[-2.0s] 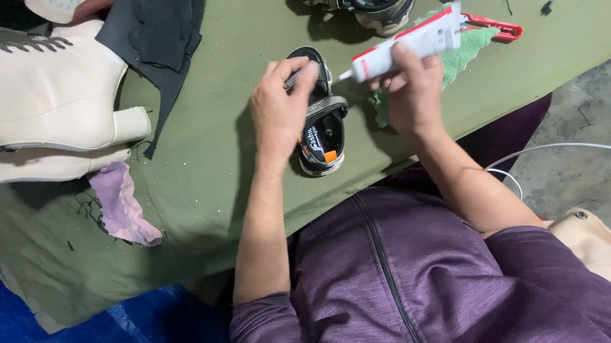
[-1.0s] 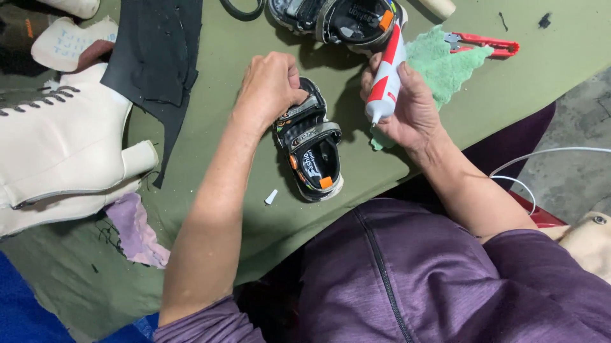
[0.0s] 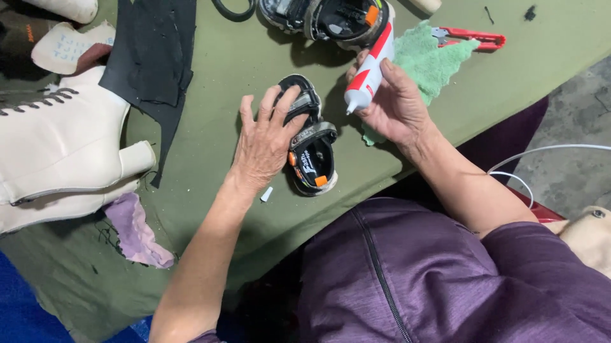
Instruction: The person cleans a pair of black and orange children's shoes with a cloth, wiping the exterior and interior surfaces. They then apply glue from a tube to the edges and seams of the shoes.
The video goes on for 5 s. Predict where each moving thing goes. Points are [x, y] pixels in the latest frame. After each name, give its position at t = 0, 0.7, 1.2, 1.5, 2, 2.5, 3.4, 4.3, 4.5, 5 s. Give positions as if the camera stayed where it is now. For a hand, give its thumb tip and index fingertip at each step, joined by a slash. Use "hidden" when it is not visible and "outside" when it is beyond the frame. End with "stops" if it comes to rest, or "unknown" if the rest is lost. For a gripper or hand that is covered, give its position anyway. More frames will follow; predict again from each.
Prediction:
black and orange child's sandal: [306, 136] [309, 139] [308, 136] [307, 137] [305, 134] [300, 133] [277, 141] [275, 125] [276, 130] [275, 140]
red and white glue tube: [371, 67] [370, 73] [369, 73] [367, 78] [368, 75] [367, 75] [362, 81] stops
left hand: [297, 123]/[306, 113] [291, 120]/[310, 113] [292, 121]/[307, 116] [292, 121]/[305, 116] [286, 126]/[310, 112] [283, 121]/[288, 116] [304, 153]/[264, 119] [283, 127]/[251, 104] [288, 140]/[270, 119] [289, 161]/[260, 132]
right hand: [383, 64]/[363, 58] [381, 70]/[361, 64] [379, 71]/[360, 66] [379, 74]/[359, 68] [378, 75]/[360, 69] [375, 76]/[358, 69] [374, 74]/[354, 70] stops

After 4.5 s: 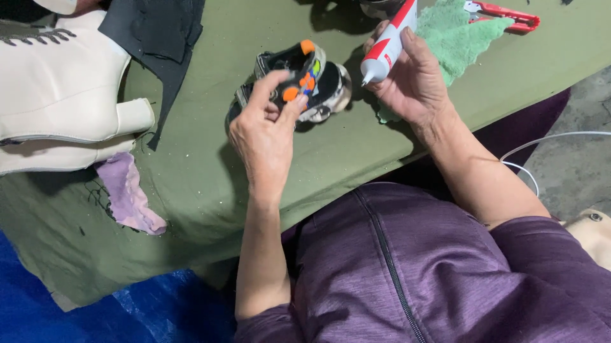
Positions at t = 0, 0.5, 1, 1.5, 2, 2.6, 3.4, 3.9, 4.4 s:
black and orange child's sandal: [291, 91] [288, 102] [301, 114] [307, 115] [301, 117] [301, 117] [291, 103] [282, 104] [306, 101]
red and white glue tube: [390, 42] [389, 42] [391, 45] [389, 46] [385, 51] [390, 50] [387, 50] stops
small white glue cap: [271, 167] [271, 167] [271, 167] [271, 167] [314, 167] [212, 151] [190, 103] stops
left hand: [303, 102]/[287, 75] [300, 128]/[276, 89] [275, 117]/[264, 74] [271, 121]/[292, 86] [323, 169]/[306, 185] [217, 156]/[218, 166] [296, 154]/[277, 142] [304, 149]/[300, 134] [295, 141]/[308, 142]

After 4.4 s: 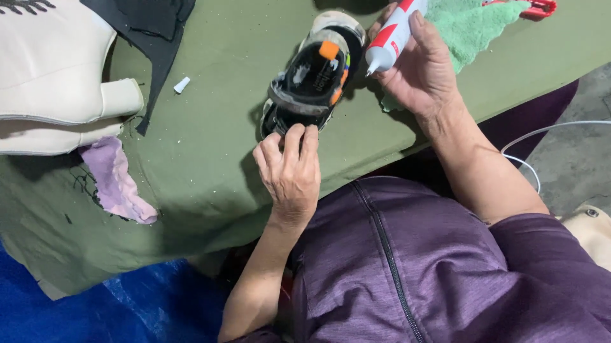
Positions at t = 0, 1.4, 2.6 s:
black and orange child's sandal: [308, 84] [307, 76] [308, 66]
left hand: [296, 127]/[309, 128] [298, 120]/[313, 118] [314, 78]/[299, 55]

